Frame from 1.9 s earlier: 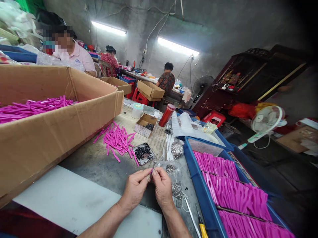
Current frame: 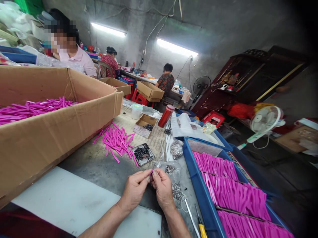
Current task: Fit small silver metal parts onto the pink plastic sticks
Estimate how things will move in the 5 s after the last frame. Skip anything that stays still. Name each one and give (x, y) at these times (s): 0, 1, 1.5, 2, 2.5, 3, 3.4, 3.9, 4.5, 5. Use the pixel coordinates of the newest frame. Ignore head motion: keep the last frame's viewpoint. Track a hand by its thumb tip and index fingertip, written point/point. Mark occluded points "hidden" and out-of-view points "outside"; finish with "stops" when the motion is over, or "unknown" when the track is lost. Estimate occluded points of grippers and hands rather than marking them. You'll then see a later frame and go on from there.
pink plastic stick: (151, 172) (153, 173) (157, 178) (158, 184) (161, 189) (162, 192) (162, 192) (162, 192) (163, 194) (165, 194)
left hand: (149, 177)/(154, 170) (150, 178)/(156, 172) (155, 183)/(161, 175) (156, 191)/(162, 183) (159, 198)/(165, 189) (159, 202)/(165, 192) (161, 202)/(166, 193) (161, 202)/(166, 191) (161, 202)/(167, 193) (162, 204)/(168, 195)
right hand: (154, 171)/(151, 175) (155, 173)/(152, 177) (159, 179)/(157, 181) (161, 186)/(157, 187) (163, 191)/(161, 192) (165, 196)/(162, 194) (167, 194)/(161, 197) (164, 193)/(162, 195) (166, 196)/(163, 195) (168, 197)/(165, 195)

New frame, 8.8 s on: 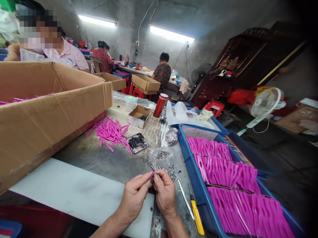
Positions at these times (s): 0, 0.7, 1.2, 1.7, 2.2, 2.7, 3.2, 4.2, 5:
pink plastic stick: (153, 175) (144, 169) stops
left hand: (151, 182)/(156, 174) (144, 175)/(146, 166) (140, 177)/(145, 168) stops
right hand: (155, 175)/(153, 177) (164, 161)/(161, 162) (160, 156)/(157, 159) (157, 157)/(156, 156) (159, 155)/(157, 158) (163, 153)/(160, 153) (154, 177)/(148, 177) (153, 179)/(150, 180) (150, 175)/(149, 178)

